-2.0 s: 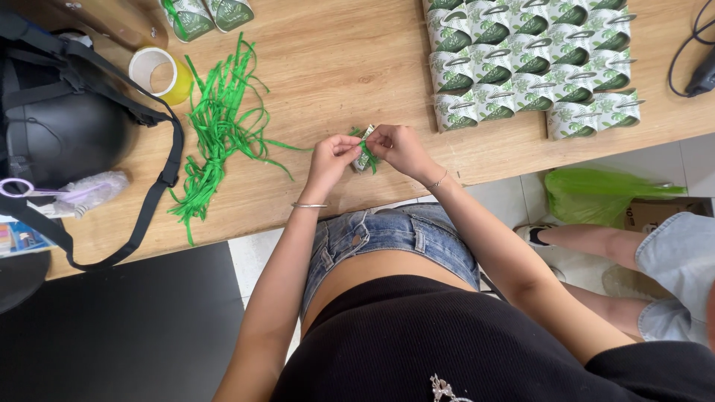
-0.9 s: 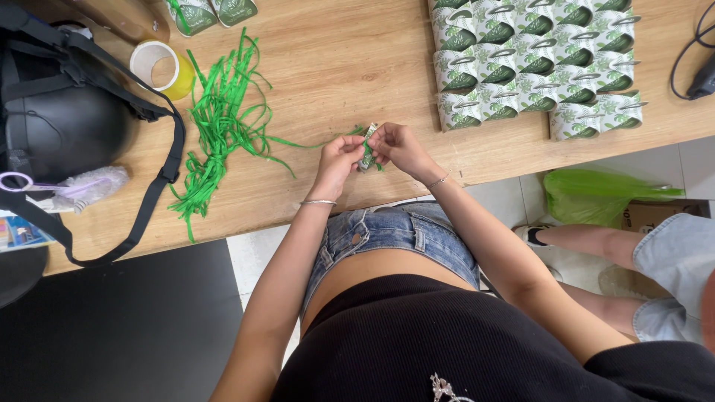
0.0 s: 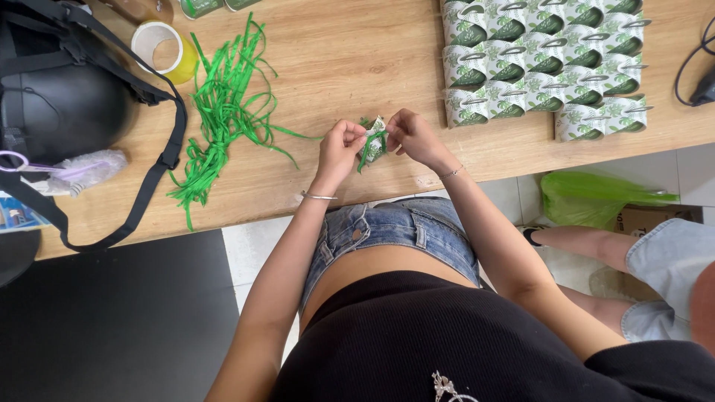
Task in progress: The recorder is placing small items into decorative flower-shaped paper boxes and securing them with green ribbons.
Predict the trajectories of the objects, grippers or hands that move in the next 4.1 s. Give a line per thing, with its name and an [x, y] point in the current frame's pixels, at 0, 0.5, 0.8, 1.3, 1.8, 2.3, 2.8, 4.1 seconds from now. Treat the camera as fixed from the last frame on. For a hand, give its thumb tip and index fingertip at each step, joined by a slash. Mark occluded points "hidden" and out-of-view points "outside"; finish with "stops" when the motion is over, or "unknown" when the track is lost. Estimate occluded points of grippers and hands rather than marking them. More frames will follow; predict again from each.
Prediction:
left hand: [364, 138]/[361, 132] [361, 139]/[356, 132] [361, 139]/[358, 134] [380, 141]/[366, 129] [371, 137]/[364, 130] [366, 137]/[362, 131] [367, 142]/[362, 133] [379, 137]/[370, 112]
right hand: [388, 126]/[391, 131] [399, 123]/[402, 126] [406, 124]/[405, 117] [399, 121]/[406, 114] [383, 125]/[386, 122] [409, 133]/[409, 129] [384, 132]/[380, 140] [386, 134]/[386, 111]

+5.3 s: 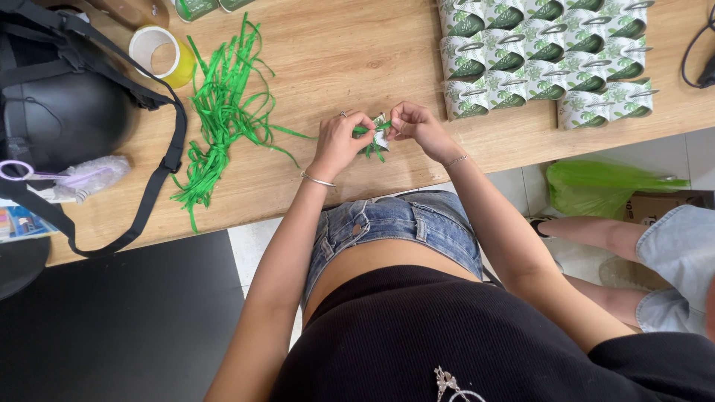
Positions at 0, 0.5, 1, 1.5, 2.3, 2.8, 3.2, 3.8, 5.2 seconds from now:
green and white patterned paper box: [375, 135] [374, 135] [376, 134] [388, 137] outside outside outside stops
green ribbon: [374, 132] [375, 132] [378, 130] [390, 131] outside outside outside stops
green and white patterned paper box: [467, 99] [467, 99] [467, 99] [467, 99] [467, 99] [467, 99] [467, 99] [434, 113] [382, 84]
green ribbon: [292, 133] [292, 133] [292, 133] [292, 133] [292, 133] [292, 133] [292, 133] [292, 133] [415, 134]
left hand: [374, 133]/[369, 130] [373, 133]/[369, 132] [371, 148]/[371, 121] [382, 135]/[380, 129] outside outside [320, 146]/[313, 125] [323, 161]/[316, 138] [333, 158]/[331, 154]
right hand: [392, 120]/[393, 124] [394, 122]/[393, 124] [431, 123]/[423, 123] [429, 166]/[425, 167] [445, 191]/[443, 191] [446, 184]/[445, 180] [489, 113]/[494, 93] [443, 106]/[444, 104] [521, 89]/[522, 74]

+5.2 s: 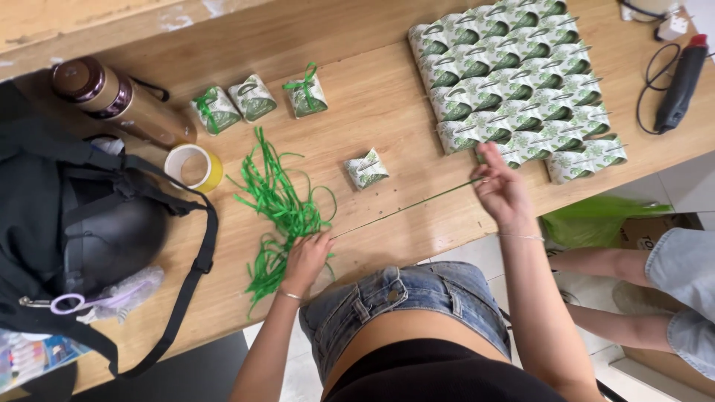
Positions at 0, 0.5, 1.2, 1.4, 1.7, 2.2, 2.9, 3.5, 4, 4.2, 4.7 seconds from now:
green and white patterned paper box: [366, 170] [366, 170] [364, 191] [365, 191] [366, 191] [369, 189] [370, 190] [369, 194] stops
green ribbon: [404, 209] [461, 200] [430, 180] [429, 179] [429, 179] [387, 202] [373, 188] [387, 208] [355, 194] [363, 191] [376, 182]
left hand: [333, 242]/[330, 237] [350, 201]/[344, 186] [368, 195]/[361, 193] [361, 189]/[359, 188] [360, 193]/[359, 189] [376, 192]/[376, 191] [363, 192]/[364, 183] [364, 196]/[360, 195] [303, 185]/[306, 186] [323, 173]/[329, 174] [364, 174]/[363, 166]
right hand: [492, 157]/[490, 142] [536, 141]/[536, 137] [383, 171]/[376, 175] [386, 180]/[381, 175] [381, 182]/[385, 175] [384, 181]/[380, 179] [377, 188]/[378, 192] [379, 198]/[376, 194] [410, 199]/[398, 197] [410, 190]/[392, 187] [401, 169]/[390, 169]

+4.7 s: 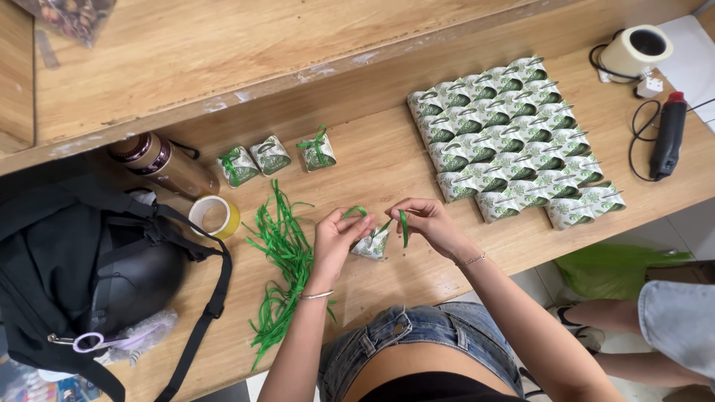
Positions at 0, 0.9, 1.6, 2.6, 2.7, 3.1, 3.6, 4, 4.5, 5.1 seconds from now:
green ribbon: [380, 227] [370, 211] [362, 216] [362, 219] [367, 217] [359, 226] [365, 225] [371, 228] [370, 232] [372, 236]
left hand: [364, 219]/[364, 211] [373, 211]/[370, 211] [376, 225]/[365, 201] [369, 223]/[359, 206] [365, 222]/[357, 206] [301, 228]/[293, 218] [285, 235]/[283, 233] [313, 241]/[305, 230] [366, 239]/[360, 235] [366, 226]/[373, 226]
right hand: [399, 214]/[389, 214] [379, 224]/[378, 231] [386, 228]/[376, 219] [378, 222]/[373, 221] [385, 216]/[381, 218] [429, 217]/[431, 221] [458, 210]/[461, 214] [445, 236]/[448, 224] [378, 238]/[383, 233] [392, 216]/[382, 222]

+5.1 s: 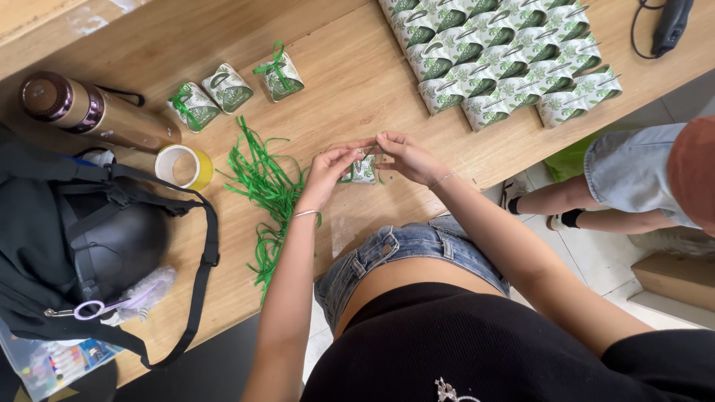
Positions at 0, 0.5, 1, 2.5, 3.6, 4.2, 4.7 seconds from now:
left hand: [351, 153]/[359, 152] [356, 152]/[357, 147] [359, 157]/[356, 152] [358, 157]/[354, 155] [356, 165]/[354, 162] [354, 162]/[353, 158] [366, 166]/[356, 159]
right hand: [379, 137]/[368, 146] [367, 143]/[361, 143] [369, 150]/[363, 146] [364, 148]/[361, 147] [359, 150]/[354, 148] [364, 151]/[360, 157] [361, 152]/[360, 155]

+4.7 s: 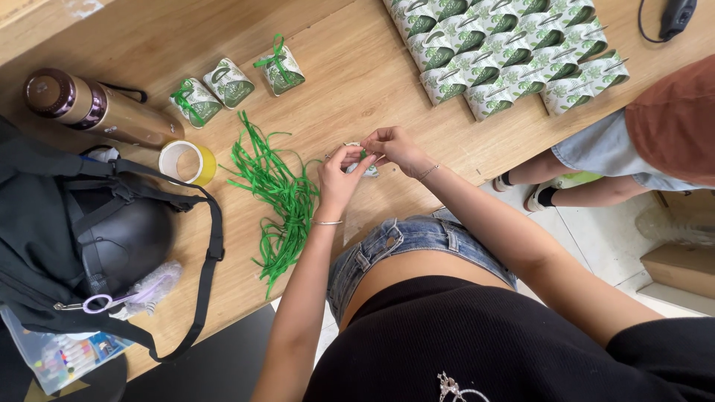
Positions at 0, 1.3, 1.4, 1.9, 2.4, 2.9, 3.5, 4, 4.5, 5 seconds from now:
green and white patterned paper box: [362, 162] [359, 162] [358, 163] [358, 159] [358, 159] [348, 141] [354, 145] [360, 143] stops
green ribbon: [363, 154] [357, 159] [357, 160] [353, 158] [360, 149] [347, 132] [360, 135] [365, 137] [368, 141] [370, 142]
left hand: [370, 157]/[361, 150] [347, 179]/[342, 178] [344, 180]/[339, 179] [348, 174]/[334, 168] [340, 150]/[339, 143] [329, 152]/[324, 152] [327, 135]/[326, 139] [364, 130]/[354, 111] [363, 136]/[358, 127] [358, 135]/[354, 129]
right hand: [365, 143]/[364, 147] [364, 121]/[365, 125] [364, 122]/[366, 126] [372, 138]/[373, 141] [390, 146]/[396, 135] [346, 146]/[358, 138] [372, 138]/[372, 136] [371, 141]/[371, 136] [378, 142]/[380, 140] [388, 141]/[384, 140]

